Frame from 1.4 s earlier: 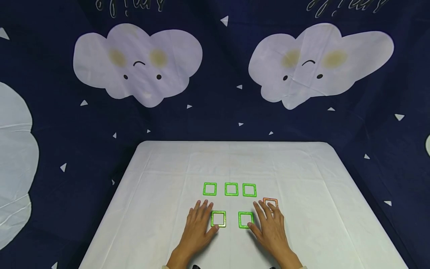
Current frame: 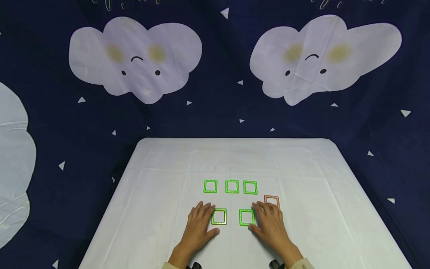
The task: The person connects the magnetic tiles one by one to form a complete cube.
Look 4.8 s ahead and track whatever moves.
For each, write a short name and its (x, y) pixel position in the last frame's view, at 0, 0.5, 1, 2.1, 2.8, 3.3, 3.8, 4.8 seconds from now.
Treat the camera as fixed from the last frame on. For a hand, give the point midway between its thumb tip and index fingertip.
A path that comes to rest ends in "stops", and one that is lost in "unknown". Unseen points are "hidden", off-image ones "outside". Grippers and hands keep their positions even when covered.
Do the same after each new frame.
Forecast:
green square magnetic tile: (219, 217) (219, 217) (219, 217) (220, 217) (220, 218) (222, 218) (225, 219) (234, 222)
green square magnetic tile: (247, 217) (247, 217) (248, 218) (249, 218) (249, 219) (249, 214) (247, 211) (238, 207)
left hand: (217, 219) (218, 219) (216, 218) (216, 218) (217, 219) (218, 220) (222, 220) (230, 223)
right hand: (252, 216) (253, 214) (253, 216) (256, 216) (254, 216) (255, 213) (254, 210) (243, 206)

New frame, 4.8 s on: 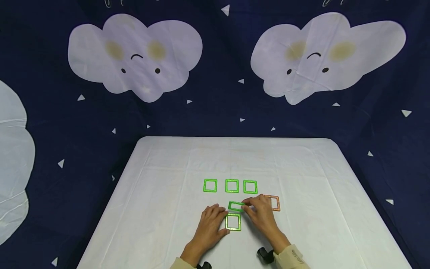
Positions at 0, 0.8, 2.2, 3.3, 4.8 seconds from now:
green square magnetic tile: (237, 207) (233, 208) (233, 209) (233, 210) (229, 210)
left hand: (229, 222) (227, 222) (224, 212) (230, 208) (225, 212)
right hand: (243, 206) (239, 206) (239, 207) (239, 208) (255, 190)

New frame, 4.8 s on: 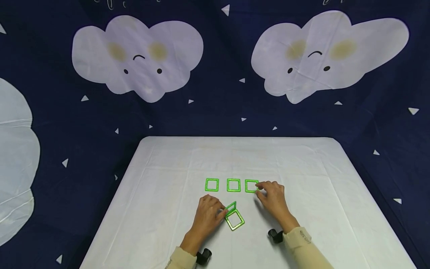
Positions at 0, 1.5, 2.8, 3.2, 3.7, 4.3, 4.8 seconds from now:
green square magnetic tile: (252, 186) (252, 186) (254, 186) (253, 185) (251, 188) (251, 193) (249, 198)
right hand: (257, 189) (257, 184) (260, 183) (259, 184) (258, 189) (257, 195) (255, 200)

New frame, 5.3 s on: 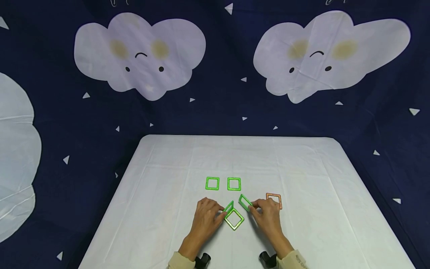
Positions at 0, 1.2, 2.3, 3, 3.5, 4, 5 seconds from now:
left hand: (226, 213) (226, 214) (226, 212) (225, 212) (226, 212) (228, 208) (233, 202)
right hand: (251, 207) (246, 214) (245, 213) (244, 214) (245, 211) (245, 209) (250, 205)

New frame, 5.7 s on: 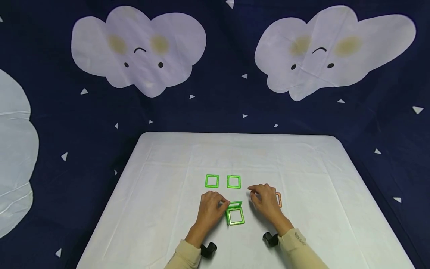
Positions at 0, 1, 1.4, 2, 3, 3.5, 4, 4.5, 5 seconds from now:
right hand: (251, 192) (244, 182) (243, 181) (239, 179) (240, 180) (243, 179) (244, 180) (246, 183) (247, 187)

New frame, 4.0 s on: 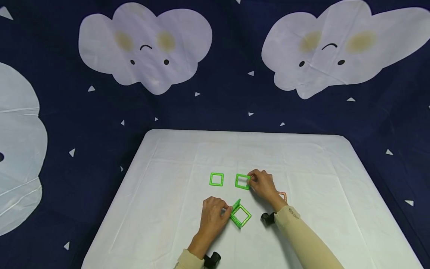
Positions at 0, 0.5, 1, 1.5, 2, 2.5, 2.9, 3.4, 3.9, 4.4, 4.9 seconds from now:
green square magnetic tile: (243, 182) (245, 185) (245, 185) (247, 193) (247, 199) (245, 205) (245, 205) (244, 203) (241, 202) stops
right hand: (249, 179) (251, 183) (252, 186) (254, 196) (254, 204) (252, 209) (251, 208) (250, 206) (247, 202) stops

